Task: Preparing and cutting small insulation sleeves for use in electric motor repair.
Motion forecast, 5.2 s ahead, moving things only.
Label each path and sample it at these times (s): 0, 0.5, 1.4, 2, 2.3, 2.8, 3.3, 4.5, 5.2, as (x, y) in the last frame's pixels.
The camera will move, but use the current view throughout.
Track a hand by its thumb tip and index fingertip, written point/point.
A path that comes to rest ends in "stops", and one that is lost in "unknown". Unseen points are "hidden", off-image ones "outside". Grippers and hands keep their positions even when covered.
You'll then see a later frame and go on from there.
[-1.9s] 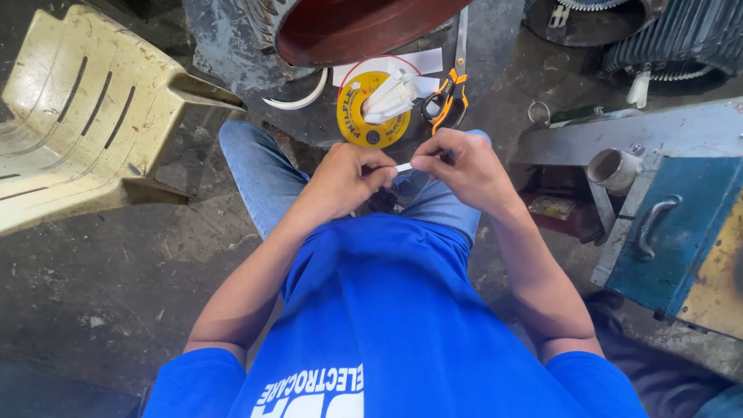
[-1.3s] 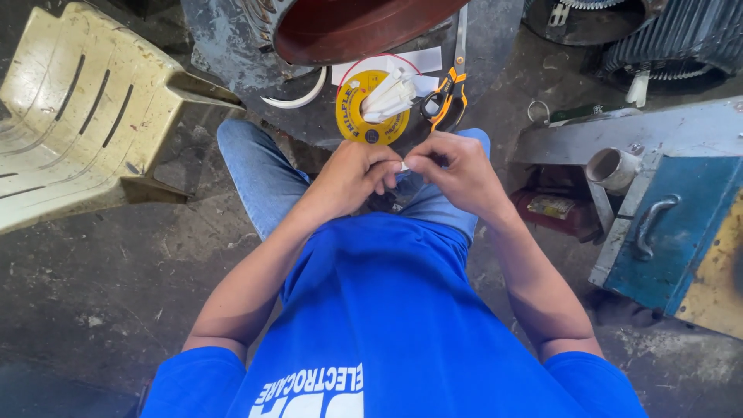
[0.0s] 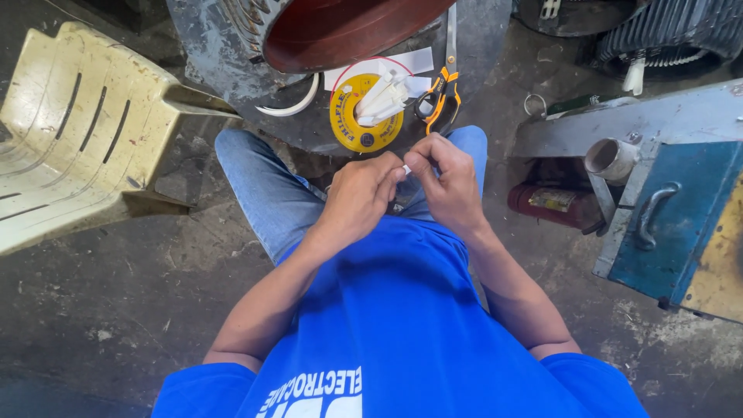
white folded insulation strip: (406, 170) (406, 167) (413, 156) (395, 174) (394, 171) (392, 166) (390, 170) (392, 168) (395, 176)
left hand: (399, 168)/(400, 187) (397, 165)/(399, 183) (387, 157)/(393, 144) (394, 179)/(399, 163) (390, 173)/(394, 168) (383, 175)/(387, 152) (387, 168)/(392, 168) (378, 167)/(382, 164) (392, 173)/(390, 173)
right hand: (407, 152)/(409, 167) (407, 156)/(404, 155) (408, 170)/(409, 151) (405, 175)/(402, 168) (401, 172)/(397, 169) (401, 168)/(400, 162) (396, 170)/(393, 168) (405, 171)/(404, 165) (399, 177)/(396, 173)

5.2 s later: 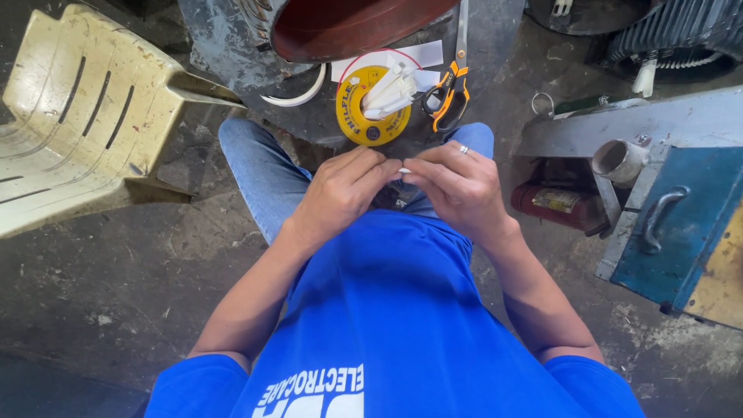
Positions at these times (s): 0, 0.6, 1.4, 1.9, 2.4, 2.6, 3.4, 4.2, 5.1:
white folded insulation strip: (403, 171) (411, 171) (418, 172) (417, 168) (395, 133) (382, 104) (382, 104) hidden hidden
white curved insulation strip: (301, 99) (301, 99) (301, 99) (301, 99) (301, 99) (301, 99) (309, 92) (389, 142) (398, 152)
left hand: (400, 168)/(398, 167) (404, 167)/(404, 166) (411, 169)/(413, 166) (409, 164)/(410, 164) (353, 139)/(341, 113) (291, 113)/(285, 109) (320, 106)/(306, 92) (380, 166)/(380, 166) (388, 161)/(388, 151)
right hand: (408, 172)/(404, 168) (415, 172)/(416, 170) (422, 173)/(420, 166) (421, 174)/(426, 155) (426, 139)/(428, 128) (410, 99)/(410, 98) (378, 135)/(393, 91) (403, 164)/(400, 138) (404, 161)/(410, 145)

